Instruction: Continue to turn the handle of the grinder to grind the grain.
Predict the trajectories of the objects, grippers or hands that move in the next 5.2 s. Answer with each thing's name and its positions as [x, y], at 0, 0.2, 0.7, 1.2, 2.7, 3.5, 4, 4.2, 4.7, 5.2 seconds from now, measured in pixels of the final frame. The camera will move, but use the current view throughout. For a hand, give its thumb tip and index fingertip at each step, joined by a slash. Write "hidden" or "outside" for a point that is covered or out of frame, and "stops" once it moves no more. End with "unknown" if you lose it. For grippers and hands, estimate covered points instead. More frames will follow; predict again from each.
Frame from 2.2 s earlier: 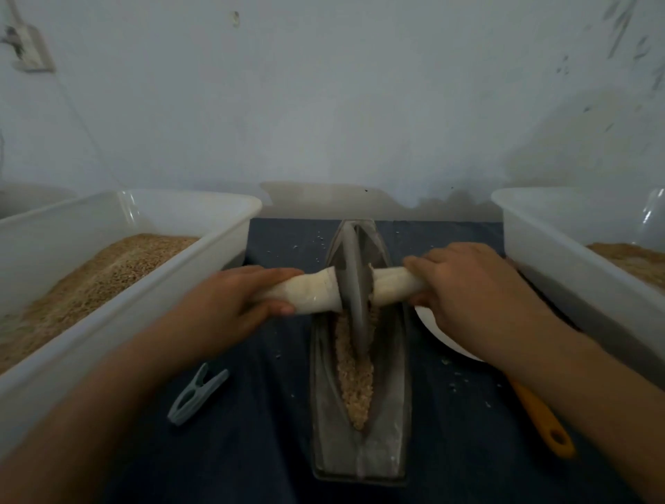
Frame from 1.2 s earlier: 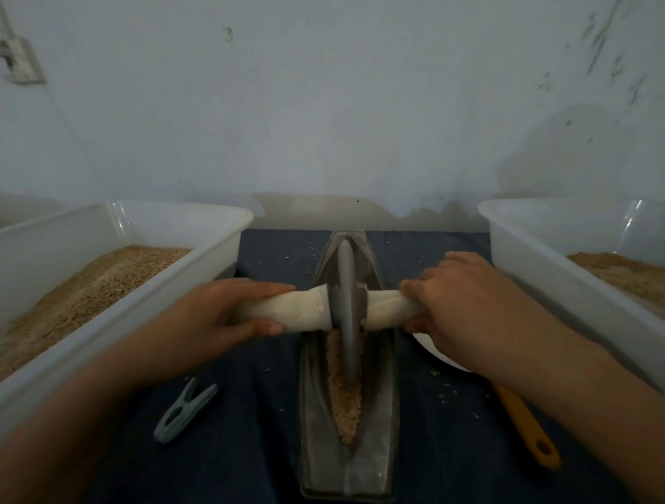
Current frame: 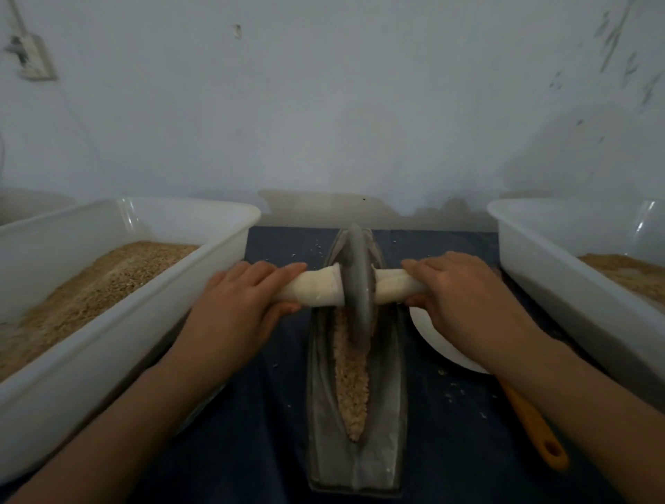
metal grinding wheel with white handles: [359, 286] [357, 305] [359, 287] [352, 312] [352, 295] [356, 292] [348, 307] [355, 292] [355, 300] [352, 331]
left hand: [294, 305]/[302, 268] [295, 322]/[314, 283] [295, 309]/[305, 268] [289, 329]/[312, 297] [294, 313]/[310, 273] [298, 310]/[310, 268] [290, 327]/[308, 297] [300, 312]/[311, 270] [296, 316]/[310, 279] [278, 344]/[309, 315]
right hand: [393, 283]/[385, 246] [392, 308]/[386, 286] [392, 284]/[382, 247] [394, 311]/[386, 289] [390, 292]/[378, 256] [392, 289]/[381, 248] [390, 306]/[378, 280] [391, 288]/[380, 253] [390, 300]/[379, 271] [395, 340]/[398, 311]

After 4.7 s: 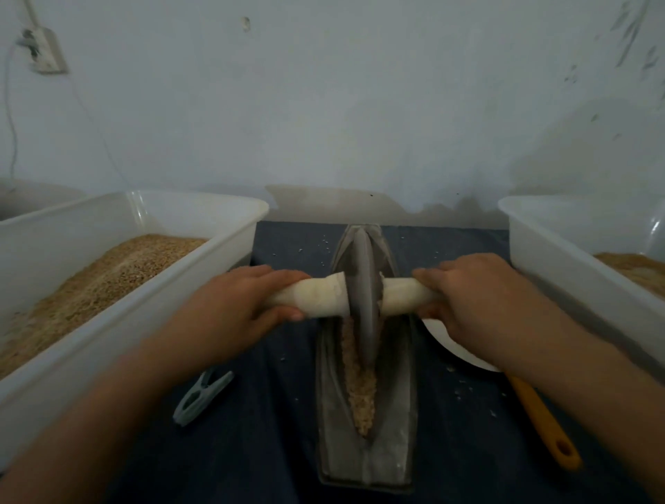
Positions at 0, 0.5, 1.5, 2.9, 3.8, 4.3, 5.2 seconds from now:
metal grinding wheel with white handles: [364, 295] [361, 325] [367, 290] [366, 288] [363, 321] [367, 277] [364, 298]
left hand: [304, 310]/[318, 273] [287, 337]/[318, 308] [309, 308]/[324, 263] [308, 308]/[323, 262] [291, 335]/[323, 297] [306, 295]/[317, 251] [304, 317]/[323, 276]
right hand: [399, 295]/[388, 266] [405, 335]/[408, 306] [402, 292]/[393, 266] [400, 290]/[390, 259] [406, 330]/[406, 301] [402, 281]/[394, 246] [400, 303]/[397, 281]

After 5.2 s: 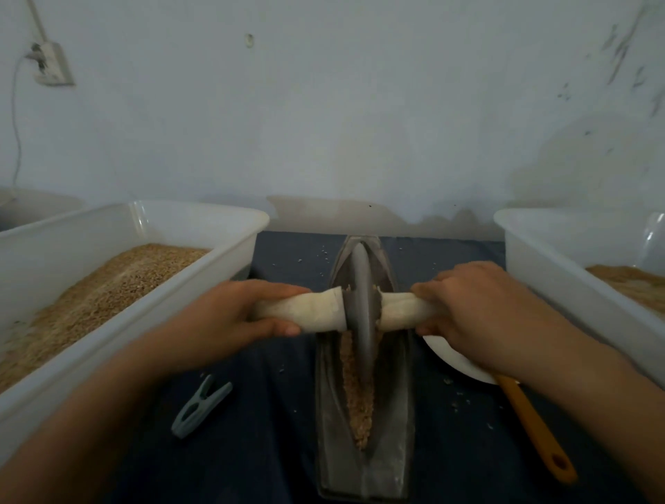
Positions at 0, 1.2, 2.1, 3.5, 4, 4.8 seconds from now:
metal grinding wheel with white handles: [362, 310] [358, 292] [364, 303] [362, 307] [362, 295] [364, 292]
left hand: [303, 328]/[322, 288] [303, 310]/[314, 270] [306, 323]/[322, 281] [303, 327]/[322, 279] [304, 316]/[316, 273] [304, 313]/[315, 269]
right hand: [398, 315]/[394, 293] [401, 290]/[392, 260] [398, 308]/[390, 279] [398, 307]/[389, 280] [401, 295]/[391, 255] [399, 289]/[389, 250]

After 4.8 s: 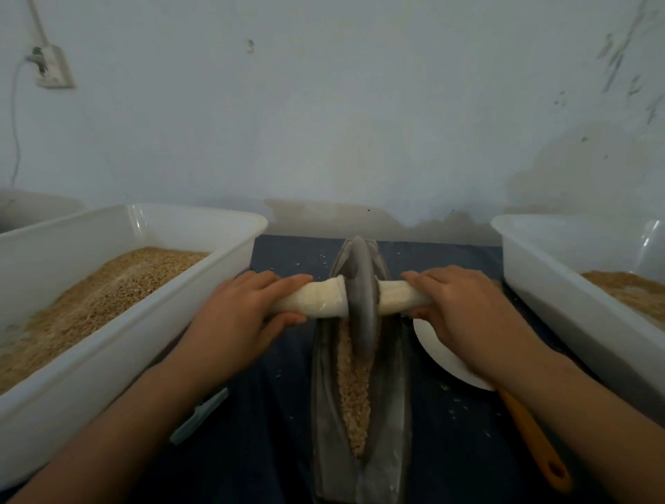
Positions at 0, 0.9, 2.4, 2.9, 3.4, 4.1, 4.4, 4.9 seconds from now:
metal grinding wheel with white handles: [362, 297] [359, 322] [364, 333] [359, 302] [360, 307] [356, 311] [358, 309] [359, 298]
left hand: [301, 319]/[313, 274] [295, 342]/[319, 300] [296, 356]/[320, 321] [307, 319]/[310, 279] [307, 325]/[310, 285] [305, 333]/[312, 300] [306, 330]/[314, 291] [300, 317]/[308, 274]
right hand: [397, 295]/[386, 255] [399, 328]/[392, 304] [400, 343]/[398, 319] [397, 306]/[388, 267] [396, 307]/[386, 281] [394, 309]/[383, 279] [392, 315]/[386, 283] [397, 300]/[389, 262]

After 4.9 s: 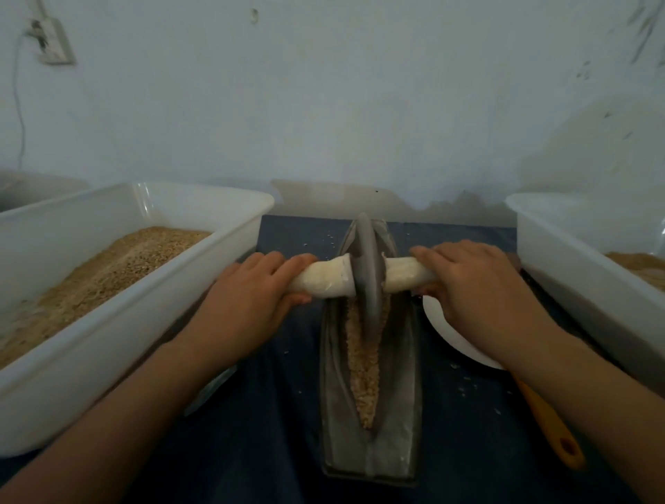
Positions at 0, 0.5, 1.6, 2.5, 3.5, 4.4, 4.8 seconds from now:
metal grinding wheel with white handles: [368, 275] [365, 311] [369, 285] [367, 316] [365, 281] [371, 289] [373, 292]
left hand: [308, 295]/[316, 251] [298, 331]/[330, 287] [310, 306]/[328, 260] [298, 344]/[328, 294] [308, 302]/[327, 258] [310, 306]/[329, 260] [310, 308]/[330, 266]
right hand: [408, 277]/[399, 239] [407, 316]/[405, 289] [406, 289]/[393, 254] [410, 325]/[402, 293] [403, 277]/[390, 235] [405, 295]/[396, 265] [408, 295]/[401, 273]

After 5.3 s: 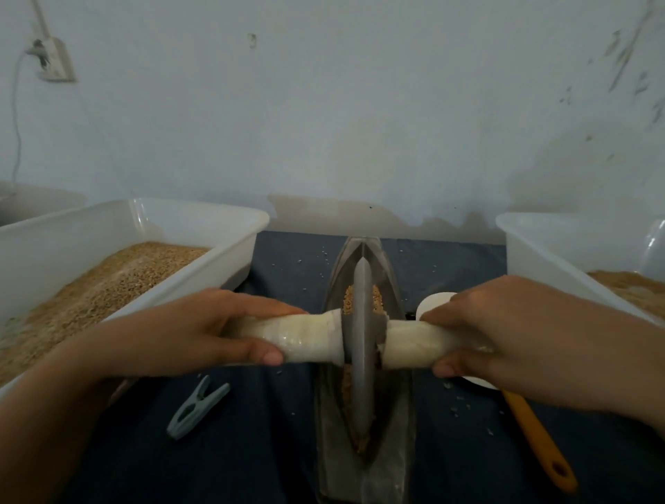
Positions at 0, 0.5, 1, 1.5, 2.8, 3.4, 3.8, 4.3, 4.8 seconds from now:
metal grinding wheel with white handles: [363, 340] [363, 308] [357, 300] [360, 338] [361, 330] [363, 309] [358, 320] [356, 338] [365, 303]
left hand: [286, 361]/[320, 314] [302, 326]/[320, 281] [301, 321]/[318, 278] [285, 359]/[319, 316] [297, 349]/[322, 304] [303, 330]/[323, 283] [298, 341]/[327, 299] [285, 358]/[319, 319] [303, 321]/[323, 274]
right hand: [412, 355]/[407, 322] [397, 313]/[389, 285] [395, 297]/[380, 262] [402, 345]/[401, 317] [400, 335]/[400, 310] [398, 311]/[386, 277] [398, 318]/[385, 288] [399, 344]/[397, 314] [398, 305]/[388, 273]

